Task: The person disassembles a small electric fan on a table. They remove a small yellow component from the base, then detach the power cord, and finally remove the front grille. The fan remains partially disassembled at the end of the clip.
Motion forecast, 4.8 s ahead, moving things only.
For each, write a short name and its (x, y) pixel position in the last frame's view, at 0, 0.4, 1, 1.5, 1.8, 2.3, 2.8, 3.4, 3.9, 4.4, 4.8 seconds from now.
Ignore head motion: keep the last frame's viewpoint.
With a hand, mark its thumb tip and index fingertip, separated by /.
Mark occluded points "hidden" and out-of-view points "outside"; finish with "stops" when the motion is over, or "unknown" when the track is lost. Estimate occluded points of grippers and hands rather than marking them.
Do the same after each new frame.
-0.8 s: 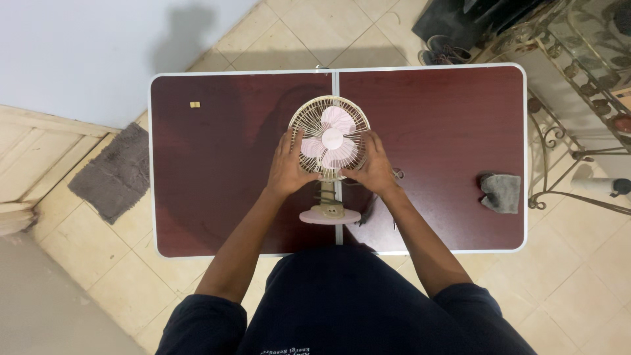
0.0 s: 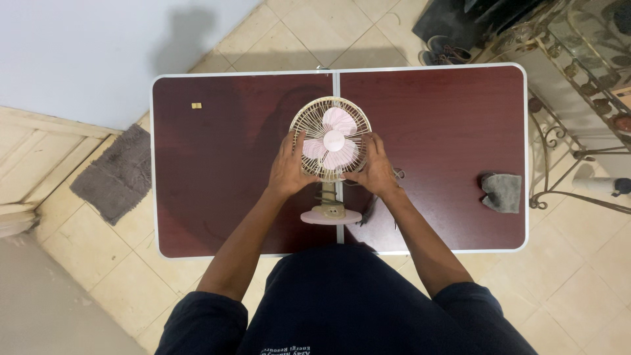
left hand: (320, 183)/(301, 131) (327, 181)/(307, 129) (355, 162)/(359, 142) (355, 164)/(359, 145) (355, 164)/(357, 145) (353, 162)/(349, 149) (352, 162)/(349, 150) (356, 163)/(350, 149) (352, 164)/(353, 143) (291, 164)/(275, 150) (290, 164)/(290, 152)
right hand: (344, 179)/(364, 134) (349, 170)/(371, 137) (362, 158)/(359, 156) (363, 158)/(361, 157) (360, 162)/(361, 158) (361, 163)/(361, 158) (359, 164)/(360, 160) (358, 165)/(359, 160) (360, 165)/(362, 158) (341, 165)/(349, 146) (303, 173)/(299, 163)

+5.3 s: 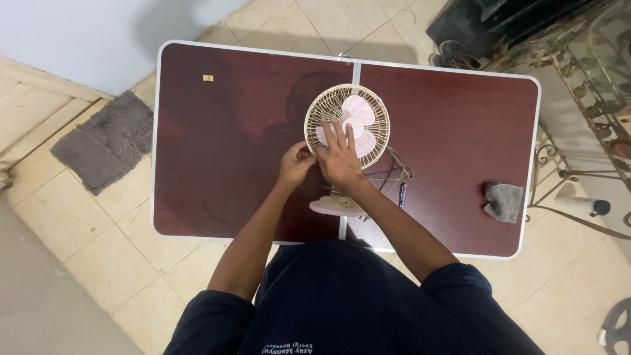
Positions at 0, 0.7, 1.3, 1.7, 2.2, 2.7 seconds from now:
left hand: (316, 155)/(312, 141) (318, 158)/(313, 139) (317, 159)/(311, 141) (323, 153)/(298, 122) (332, 150)/(310, 121) (330, 150)/(305, 121)
right hand: (320, 156)/(317, 146) (321, 154)/(324, 152) (326, 158)/(324, 149) (373, 143)/(393, 136) (361, 149)/(388, 135) (362, 150)/(386, 131)

